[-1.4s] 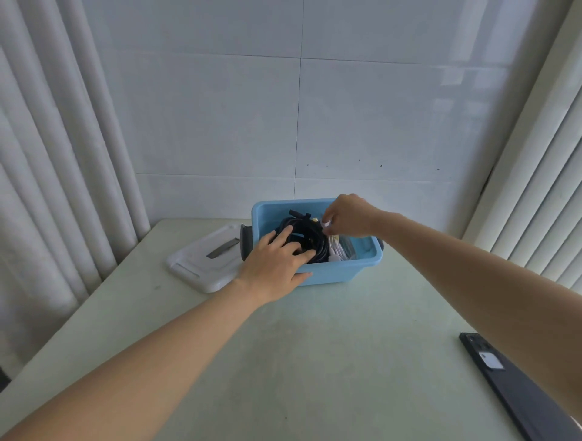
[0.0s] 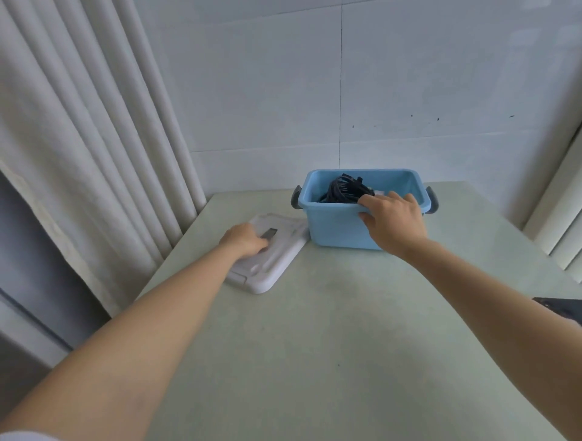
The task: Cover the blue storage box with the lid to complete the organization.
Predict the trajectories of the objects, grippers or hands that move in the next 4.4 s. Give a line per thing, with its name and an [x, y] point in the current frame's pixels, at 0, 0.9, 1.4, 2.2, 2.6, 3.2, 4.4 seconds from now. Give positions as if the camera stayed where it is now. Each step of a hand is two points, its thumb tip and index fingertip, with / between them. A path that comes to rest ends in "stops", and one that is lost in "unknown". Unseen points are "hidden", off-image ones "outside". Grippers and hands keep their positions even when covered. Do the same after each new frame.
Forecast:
blue storage box: [362, 211] [337, 251] [337, 251] [339, 259] [337, 263] [340, 263] [338, 250]
white lid with gray handle: [266, 247] [283, 138] [342, 214] [332, 217] [333, 219] [334, 219] [338, 210]
left hand: [264, 243]/[253, 248] [272, 140]/[272, 147] [338, 208]/[325, 207] [321, 212]/[319, 210] [322, 214]/[322, 212] [292, 192]/[296, 189] [282, 204]/[285, 214]
right hand: [364, 209]/[363, 206] [379, 205]/[383, 183] [422, 179]/[407, 195] [396, 215]/[403, 204] [397, 221]/[396, 204] [387, 216]/[385, 197] [385, 216]/[399, 199]

